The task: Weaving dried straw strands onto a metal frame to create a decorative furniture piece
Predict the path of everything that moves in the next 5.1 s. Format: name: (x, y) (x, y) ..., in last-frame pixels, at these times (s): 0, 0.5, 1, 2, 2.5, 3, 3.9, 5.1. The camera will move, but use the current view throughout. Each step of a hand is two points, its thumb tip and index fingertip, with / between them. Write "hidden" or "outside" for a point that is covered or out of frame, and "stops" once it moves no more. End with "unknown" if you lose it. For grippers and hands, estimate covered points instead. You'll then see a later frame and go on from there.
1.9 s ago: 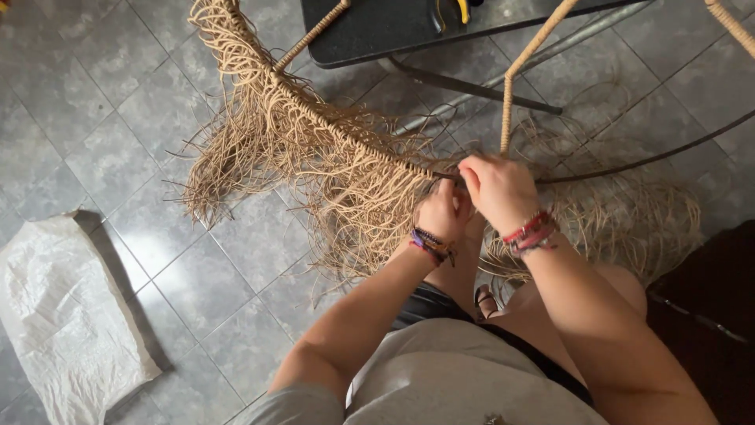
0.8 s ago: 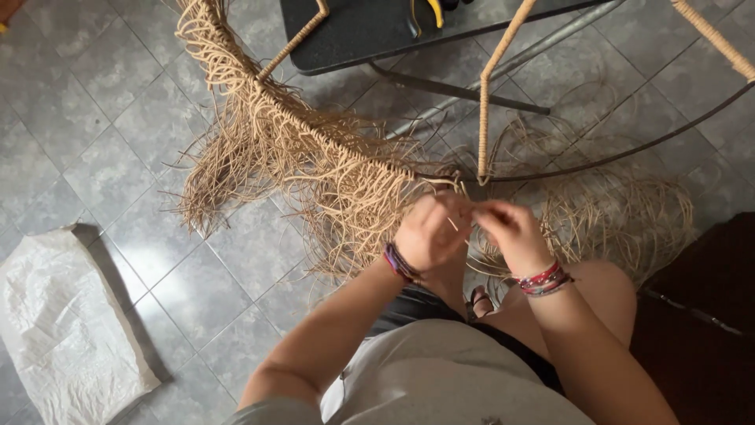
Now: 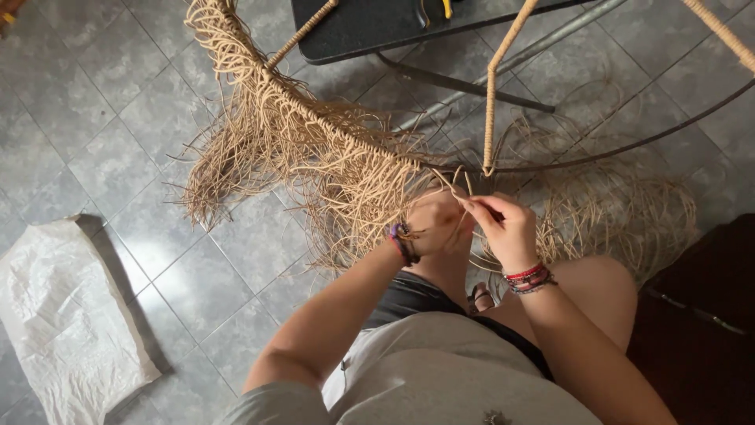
tan straw strand: (458, 198) (452, 207) (449, 206) (440, 264) (293, 294) (297, 313) (286, 279) (426, 198)
left hand: (465, 220)/(461, 220) (456, 273)/(451, 277) (454, 206)/(465, 223) (454, 225)/(453, 235) (422, 241)/(414, 243) (410, 253)/(408, 247) (413, 198)/(422, 184) (391, 61)/(397, 97)
right hand: (468, 203)/(469, 203) (463, 202)/(462, 201) (458, 205)/(456, 212) (444, 205)/(434, 203) (440, 207)/(434, 202) (432, 208)/(430, 202) (429, 208)/(425, 202) (427, 217)/(421, 237)

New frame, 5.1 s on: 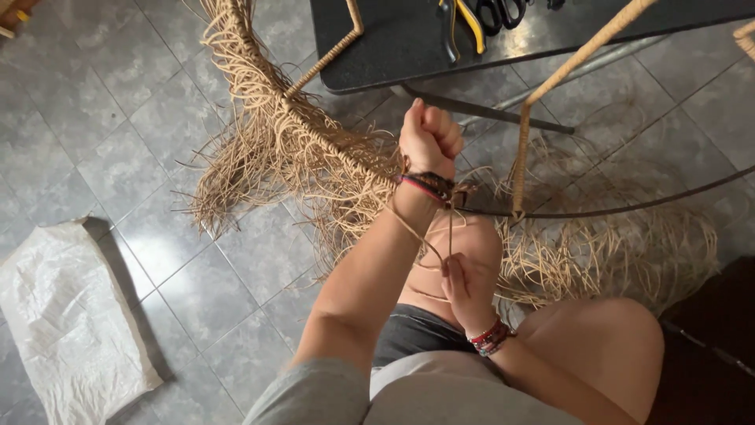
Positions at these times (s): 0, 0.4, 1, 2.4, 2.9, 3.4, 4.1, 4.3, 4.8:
tan straw strand: hidden hidden hidden hidden outside (730, 383) outside (676, 401) (669, 286)
left hand: (418, 99)/(422, 136) (445, 266)/(436, 300) (416, 264)/(425, 246) (668, 269)/(667, 273) (754, 359)/(750, 376) (643, 415)/(630, 397) (713, 390)/(710, 378) (573, 381)/(580, 376) (685, 353)/(675, 363)
right hand: (448, 260)/(441, 280) (430, 288)/(433, 298) (462, 236)/(457, 211) (635, 278)/(625, 277) (733, 401)/(718, 424) outside outside/(746, 367) outside (597, 371)/(606, 329)

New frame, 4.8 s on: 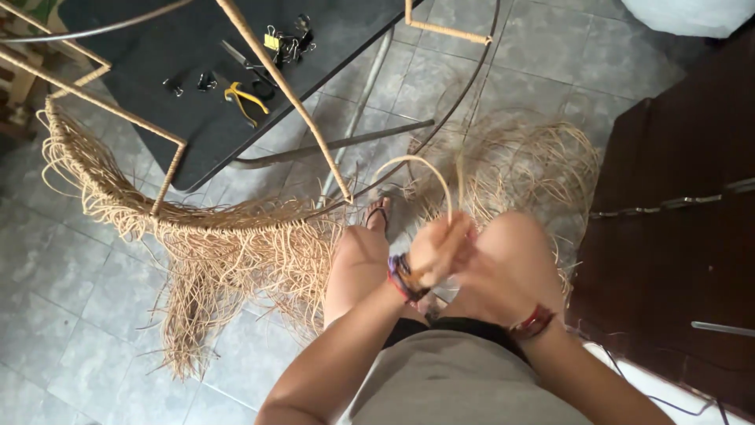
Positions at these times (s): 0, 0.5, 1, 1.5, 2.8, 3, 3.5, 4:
tan straw strand: (439, 183) (430, 214) (418, 230) (406, 228) (378, 258) (355, 232) (353, 252) (352, 256)
left hand: (467, 219)/(476, 230) (436, 253)/(447, 217) (364, 194)/(396, 185) (412, 228)/(436, 218) (369, 288)/(352, 266) (274, 292)/(273, 278) (306, 303)/(304, 291) (312, 289)/(309, 284)
right hand: (445, 271)/(437, 238) (446, 229)/(434, 237) (452, 234)/(439, 232) (422, 241)/(421, 261) (407, 252)/(408, 250) (438, 208)/(444, 207) (418, 224)/(424, 226) (400, 241)/(411, 240)

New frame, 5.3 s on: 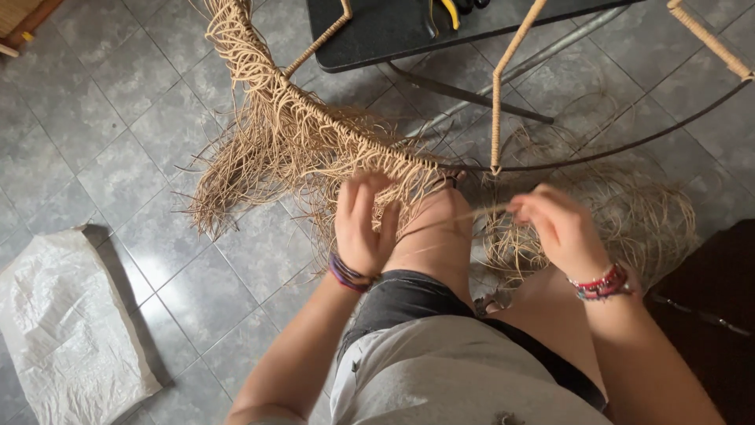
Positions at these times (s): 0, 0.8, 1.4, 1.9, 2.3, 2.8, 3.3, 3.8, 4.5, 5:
tan straw strand: (462, 217) (470, 194) (471, 220) (472, 189) (464, 205) (464, 226) (455, 208) (444, 241) (428, 284) (428, 287)
left hand: (411, 209)/(408, 181) (471, 195)/(469, 204) (479, 164)/(473, 162) (479, 216)/(473, 207) (461, 221)/(462, 226) (466, 260)/(473, 261) (456, 203)/(456, 222) (447, 214)/(453, 221) (450, 208)/(455, 212) (431, 234)/(434, 230)
right hand: (528, 206)/(512, 205) (476, 197)/(478, 169) (484, 193)/(485, 180) (483, 198)/(480, 198) (469, 194)/(469, 196) (467, 192)/(465, 196) (458, 188)/(455, 193) (455, 191)/(452, 200) (442, 193)/(439, 198) (443, 195)/(439, 200)

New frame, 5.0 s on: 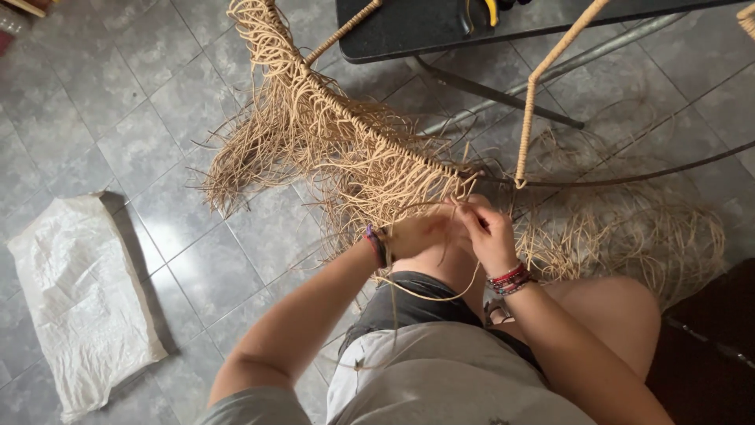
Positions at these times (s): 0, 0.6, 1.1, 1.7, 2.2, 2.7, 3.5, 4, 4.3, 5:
tan straw strand: (431, 296) (428, 293) (420, 269) (459, 217) (448, 223) (388, 248) hidden hidden hidden hidden
left hand: (440, 240)/(442, 236) (421, 241)/(409, 231) (450, 188)/(447, 190) (464, 115)/(457, 124) (443, 189)/(442, 203) (444, 213)/(452, 213) (425, 205)/(424, 184) (420, 224)/(417, 217) (452, 251)/(443, 240) (645, 246)/(649, 240)
right hand: (455, 205)/(451, 209) (454, 198)/(448, 201) (458, 201)/(447, 193) (468, 237)/(457, 241) (447, 249)/(439, 257) (457, 180)/(453, 165) (454, 177)/(455, 165) (449, 175)/(451, 165) (477, 188)/(472, 170) (668, 298)/(666, 290)

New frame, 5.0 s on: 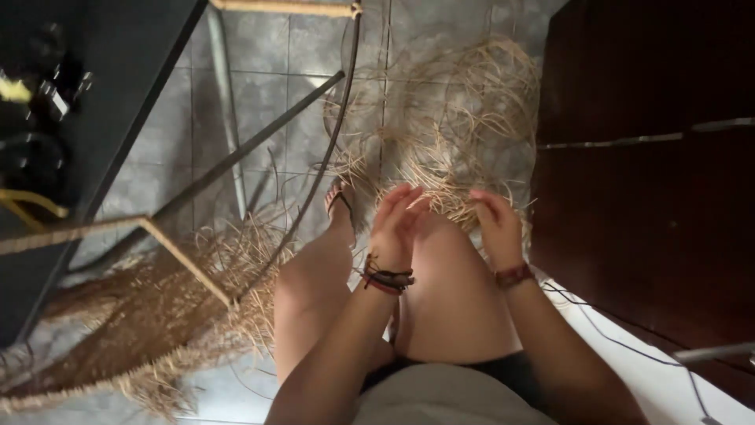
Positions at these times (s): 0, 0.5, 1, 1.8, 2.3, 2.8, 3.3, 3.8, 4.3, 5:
tan straw strand: hidden hidden (487, 142) (515, 266) (553, 262) (497, 279) (506, 259) (481, 280) (407, 364) (307, 422)
left hand: (404, 201)/(408, 187) (374, 169)/(380, 158) (427, 189)/(447, 196) (527, 324)/(530, 324) (530, 262)/(543, 264) (540, 301)/(538, 292) (483, 294)/(491, 259) (406, 334)/(402, 327) (233, 297)/(263, 299) outside/(291, 406)
right hand: (475, 200)/(472, 190) (412, 199)/(419, 187) (478, 150)/(483, 142) (541, 247)/(519, 246) (572, 242)/(556, 259) (562, 269)/(523, 247) (486, 284)/(466, 304) (513, 233)/(473, 225) (422, 325)/(410, 339) outside

